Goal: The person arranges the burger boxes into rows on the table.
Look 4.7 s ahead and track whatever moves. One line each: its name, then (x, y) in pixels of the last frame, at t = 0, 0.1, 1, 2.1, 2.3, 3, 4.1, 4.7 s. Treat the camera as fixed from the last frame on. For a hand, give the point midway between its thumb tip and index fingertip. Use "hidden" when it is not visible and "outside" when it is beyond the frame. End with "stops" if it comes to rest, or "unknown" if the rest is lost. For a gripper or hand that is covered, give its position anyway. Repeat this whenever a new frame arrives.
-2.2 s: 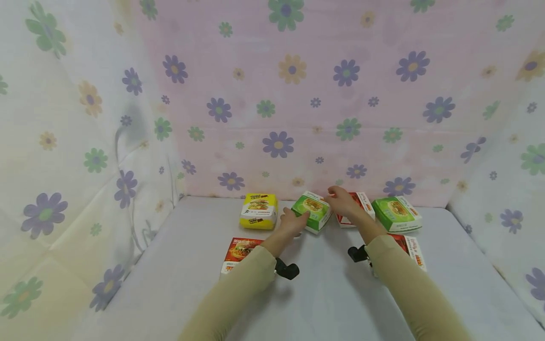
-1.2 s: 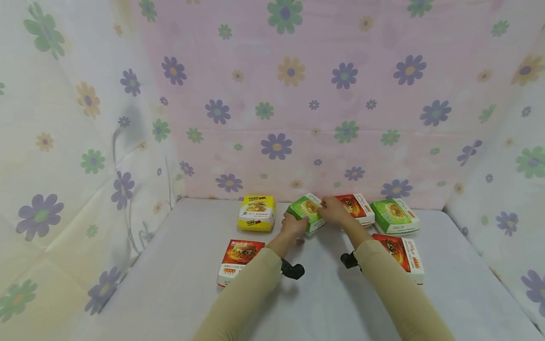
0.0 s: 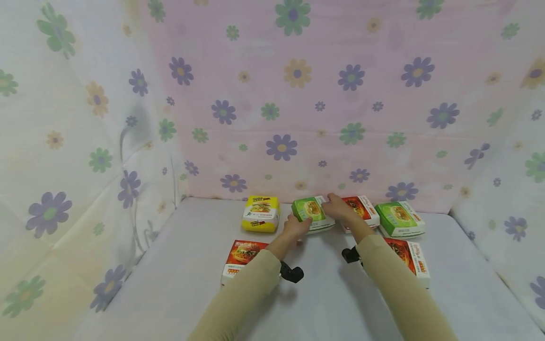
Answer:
right hand: (319, 199) (319, 199) (321, 201) (321, 210) (321, 213) (319, 209) (316, 219) (314, 224)

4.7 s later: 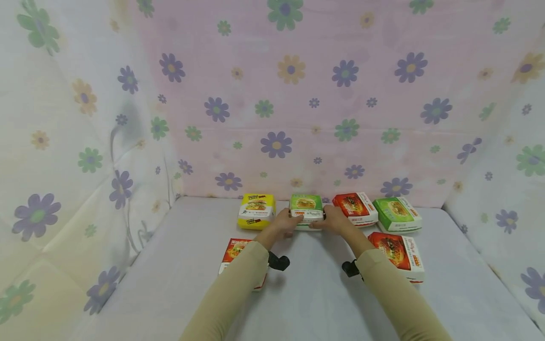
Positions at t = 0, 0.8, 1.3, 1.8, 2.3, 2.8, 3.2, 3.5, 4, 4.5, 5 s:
left hand: (292, 215) (292, 216) (293, 209) (295, 212) (307, 224) (326, 236) (342, 245) (352, 248) (365, 257) (369, 258) (369, 259)
right hand: (310, 221) (312, 222) (319, 223) (327, 228) (349, 236) (373, 235) (395, 235) (400, 235) (404, 238) stops

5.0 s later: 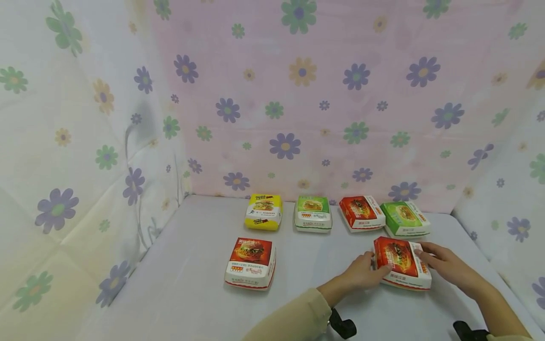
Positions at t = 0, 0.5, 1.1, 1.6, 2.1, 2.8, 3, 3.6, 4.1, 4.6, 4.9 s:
red and white burger box: (402, 262) (402, 263) (404, 267) (404, 267) (404, 268) (402, 267) (402, 267) (402, 267) (391, 264) (375, 259) (364, 255)
left hand: (376, 263) (376, 262) (375, 252) (366, 249) (370, 264) (378, 268) (377, 267) (377, 262) (368, 264) (351, 253) (339, 248)
right hand: (412, 246) (412, 249) (417, 265) (417, 257) (410, 253) (410, 254) (411, 257) (412, 263) (399, 261) (383, 255) (371, 252)

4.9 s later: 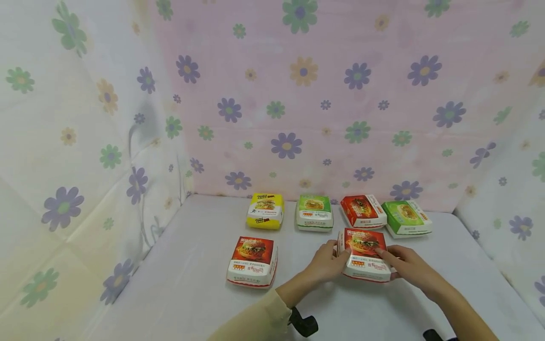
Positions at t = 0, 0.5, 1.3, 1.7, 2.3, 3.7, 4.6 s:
red and white burger box: (365, 254) (349, 253) (327, 254) (322, 256) (319, 257) stops
left hand: (340, 247) (324, 246) (302, 247) (298, 248) (294, 249) (298, 260) (312, 240)
right hand: (373, 250) (356, 249) (334, 253) (329, 254) (325, 256) (339, 262) (365, 254)

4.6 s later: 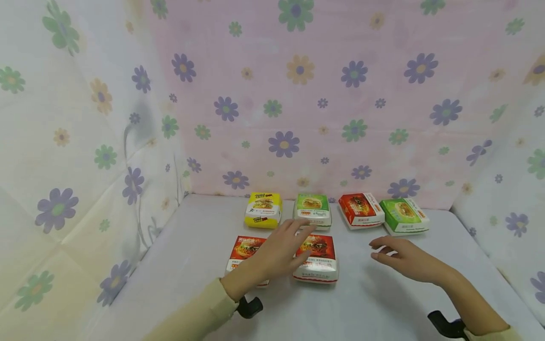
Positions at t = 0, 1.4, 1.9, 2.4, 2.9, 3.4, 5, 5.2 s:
red and white burger box: (361, 209) (361, 209) (361, 209) (362, 209) (362, 210) (366, 214) stops
left hand: (310, 239) (343, 211) (344, 210) (341, 212) (343, 212) (341, 210) (346, 214) (346, 213)
right hand: (363, 252) (378, 203) (370, 191) (360, 192) (364, 197) (374, 205) (373, 212) (374, 213)

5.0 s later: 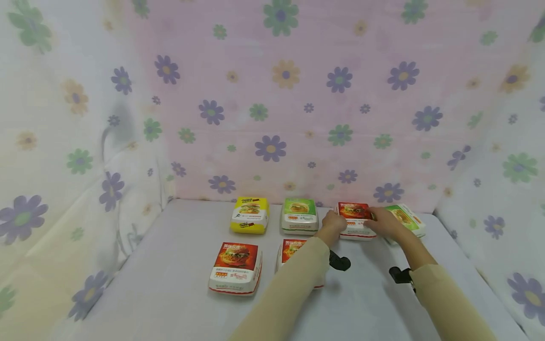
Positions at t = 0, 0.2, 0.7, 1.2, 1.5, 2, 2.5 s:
left hand: (333, 219) (332, 217) (332, 215) (336, 212) (338, 215) (347, 219) (374, 232)
right hand: (359, 216) (360, 217) (361, 217) (365, 219) (371, 220) (391, 223) (411, 220)

